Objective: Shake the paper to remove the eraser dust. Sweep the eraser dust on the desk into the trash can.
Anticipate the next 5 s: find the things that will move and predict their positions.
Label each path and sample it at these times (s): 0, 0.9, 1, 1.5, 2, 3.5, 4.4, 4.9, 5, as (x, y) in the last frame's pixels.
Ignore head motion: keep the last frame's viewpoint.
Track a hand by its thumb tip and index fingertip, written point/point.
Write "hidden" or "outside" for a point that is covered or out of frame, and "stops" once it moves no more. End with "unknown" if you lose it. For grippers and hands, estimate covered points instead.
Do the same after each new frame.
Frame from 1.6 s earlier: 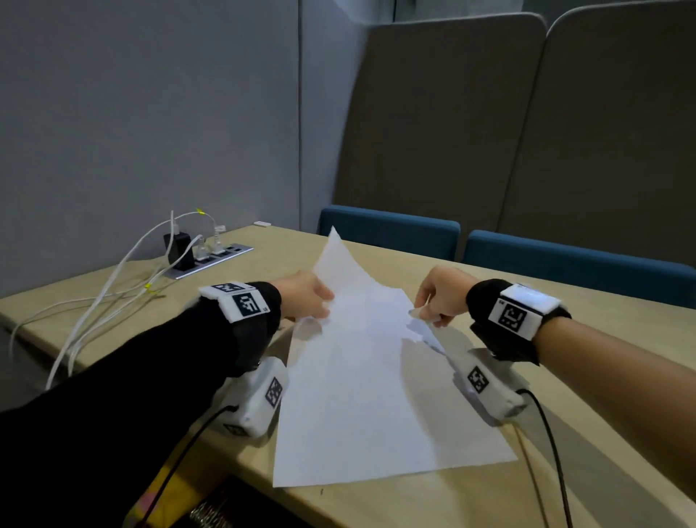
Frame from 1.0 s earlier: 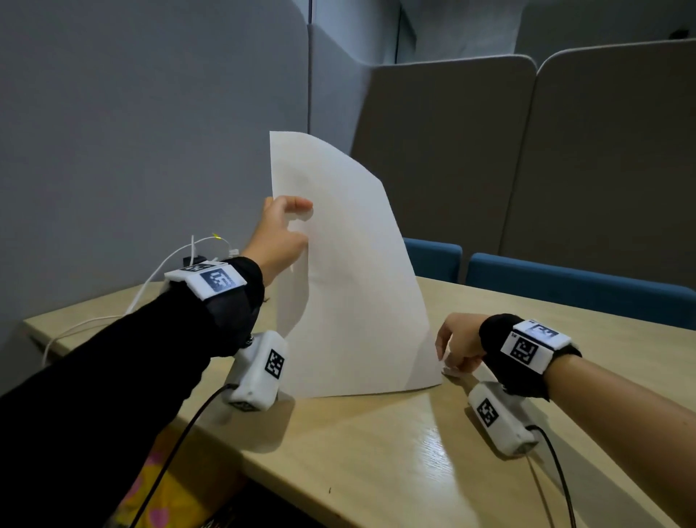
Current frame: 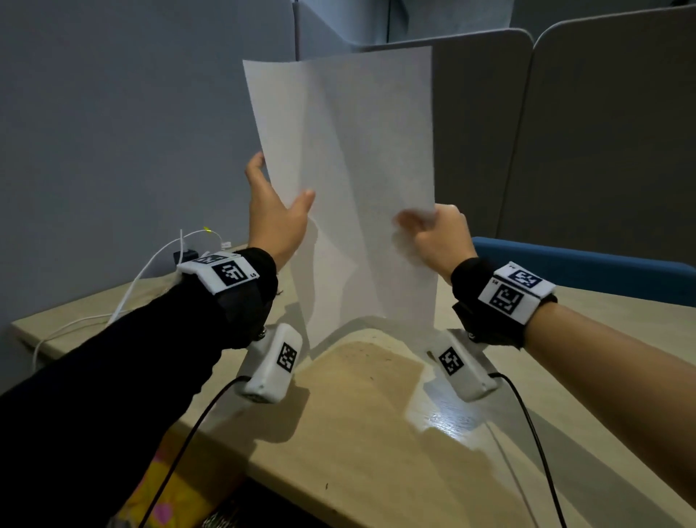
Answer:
white paper sheet: (353, 198) (349, 190) (354, 208) (352, 206) (349, 187) (314, 220) (402, 276) (352, 281) (350, 283)
left hand: (307, 190)/(265, 156) (303, 238)/(286, 226) (302, 242)/(290, 230) (299, 247)/(296, 236) (299, 241)/(287, 229) (290, 251)/(285, 245) (376, 275)/(368, 267) (368, 299)/(361, 304) (367, 306)/(361, 309)
right hand: (404, 221)/(395, 219) (402, 244)/(396, 244) (401, 246)/(400, 254) (399, 244)/(398, 258) (407, 238)/(398, 245) (429, 301)/(433, 306) (479, 334)/(486, 326) (456, 337)/(456, 328) (453, 337)/(453, 328)

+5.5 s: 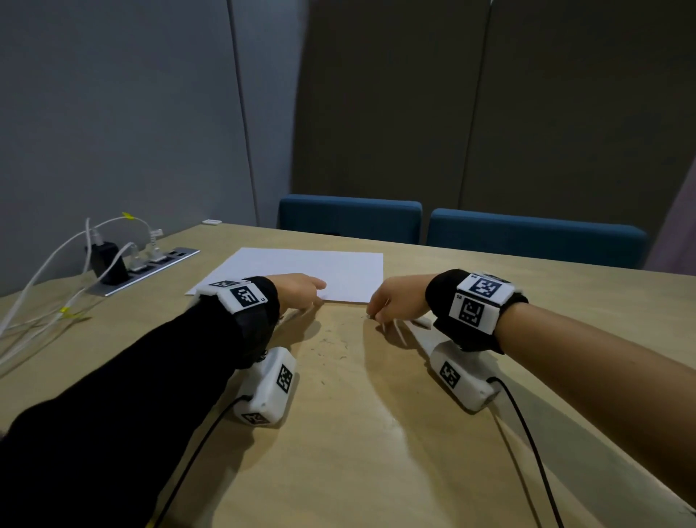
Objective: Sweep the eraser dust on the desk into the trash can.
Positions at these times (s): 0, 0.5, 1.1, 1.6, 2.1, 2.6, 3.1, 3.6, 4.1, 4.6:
grey eraser dust: (332, 348) (332, 348) (302, 362) (288, 370) (286, 373) (286, 373) (286, 373) (280, 398) (314, 386) (292, 400)
left hand: (302, 302)/(321, 287) (271, 349)/(282, 360) (266, 366)/(290, 374) (266, 361)/(274, 371) (277, 308)/(258, 336) (241, 321)/(232, 334) (239, 371)/(246, 352) (229, 352)/(231, 340) (284, 374)/(292, 361) (269, 391)/(273, 372)
right hand: (376, 315)/(369, 316) (344, 351)/(327, 350) (342, 332)/(324, 324) (321, 348)/(305, 349) (315, 324)/(321, 329) (319, 335)/(320, 329) (316, 351)/(317, 339) (296, 365)/(293, 347) (351, 402)/(377, 371) (311, 400)/(322, 389)

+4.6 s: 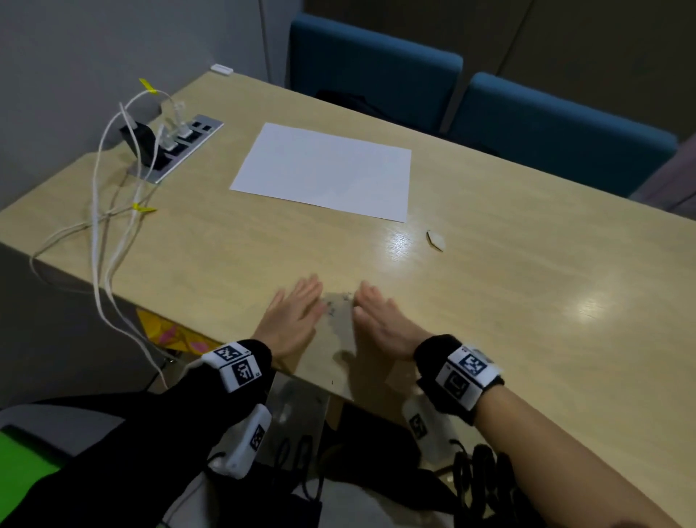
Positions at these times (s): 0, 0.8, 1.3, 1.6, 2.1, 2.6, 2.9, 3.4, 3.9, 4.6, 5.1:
grey eraser dust: (338, 303) (329, 300) (329, 300) (323, 304) (313, 311) (327, 306) (337, 318) (337, 318) (337, 318) hidden hidden
left hand: (325, 300)/(321, 278) (288, 272)/(287, 250) (271, 264)/(275, 255) (248, 271)/(237, 248) (219, 272)/(207, 252) (279, 300)/(291, 270) (287, 296)/(294, 276) (280, 300)/(290, 292) (279, 303)/(284, 281) (265, 304)/(266, 282) (269, 303)/(250, 276)
right hand: (355, 310)/(357, 294) (371, 272)/(364, 244) (323, 256)/(314, 239) (325, 268)/(297, 265) (321, 297)/(298, 309) (349, 323)/(328, 313) (371, 305)/(380, 282) (398, 342)/(428, 324) (390, 332)/(417, 318) (297, 314)/(321, 295) (282, 318)/(300, 295)

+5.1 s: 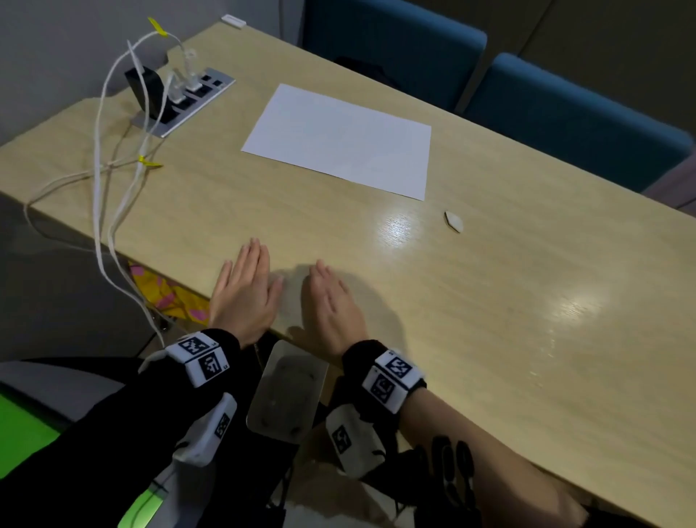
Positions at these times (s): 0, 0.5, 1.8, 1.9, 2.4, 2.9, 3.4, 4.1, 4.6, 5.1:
grey eraser dust: hidden (325, 280) hidden hidden (317, 289) (311, 295) stops
left hand: (282, 272)/(261, 243) (295, 263)/(293, 241) (271, 310)/(246, 260) (279, 326)/(255, 263) (284, 272)/(271, 236) (262, 270)/(260, 268) (237, 263)/(230, 245) (250, 261)/(228, 239) (267, 264)/(258, 248) (202, 245)/(179, 223)
right hand: (297, 288)/(312, 267) (338, 263)/(341, 255) (301, 295)/(326, 274) (310, 287)/(323, 272) (329, 281)/(338, 262) (334, 264)/(339, 246) (315, 256)/(324, 245) (292, 246)/(289, 246) (285, 177)/(283, 168) (247, 259)/(239, 269)

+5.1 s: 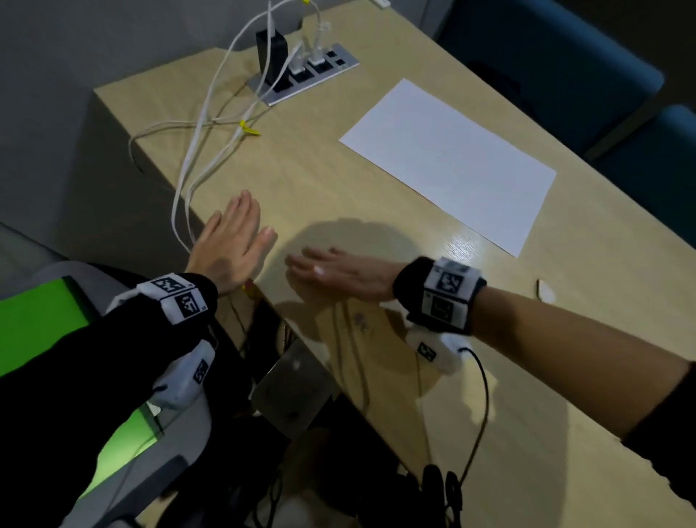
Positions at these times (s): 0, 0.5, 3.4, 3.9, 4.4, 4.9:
small white trash can: (294, 392) (294, 392) (306, 379) (292, 385) (265, 395) (271, 386)
left hand: (268, 229)/(255, 198) (348, 353)/(346, 293) (280, 358)/(276, 348) unknown
right hand: (305, 264)/(294, 264) (407, 298)/(411, 268) (324, 387)/(338, 371) unknown

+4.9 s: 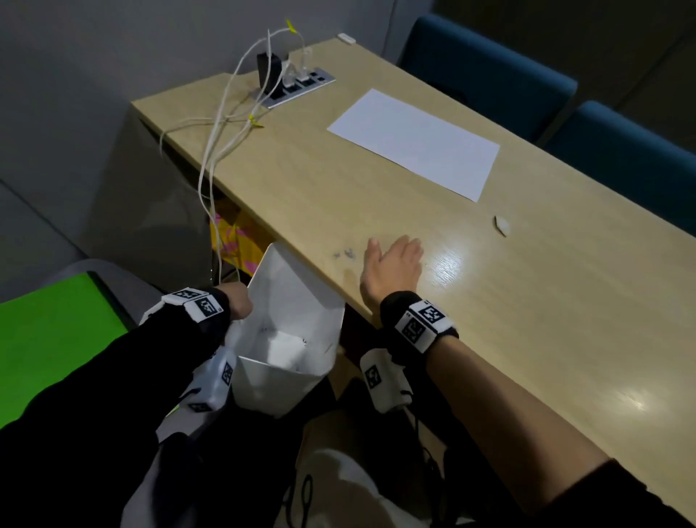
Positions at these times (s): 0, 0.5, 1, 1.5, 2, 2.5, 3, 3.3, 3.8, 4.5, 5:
small white trash can: (286, 330) (279, 325) (275, 325) (282, 322) (287, 322) (289, 322) (296, 325) (276, 326) (281, 326) (285, 308) (275, 298)
grey eraser dust: (345, 254) hidden hidden hidden (304, 336) (303, 334) (309, 337) (307, 332) (304, 325) (300, 315) hidden
left hand: (243, 305)/(240, 309) (249, 296)/(245, 307) (256, 296)/(249, 301) (253, 300)/(247, 307) (252, 303)/(248, 305) (245, 300)/(246, 304) (253, 305)/(254, 310) (251, 304)/(254, 308) (248, 308)/(249, 311) (252, 290)/(254, 293) (232, 284)/(230, 292)
right hand: (375, 243)/(405, 238) (296, 255)/(314, 235) (280, 265)/(295, 244) (302, 261)/(317, 241) (385, 263)/(398, 256) (388, 253)/(400, 250) (401, 263)/(422, 255) (293, 277)/(318, 253) (312, 282)/(335, 258) (362, 238)/(395, 227) (302, 208)/(315, 194)

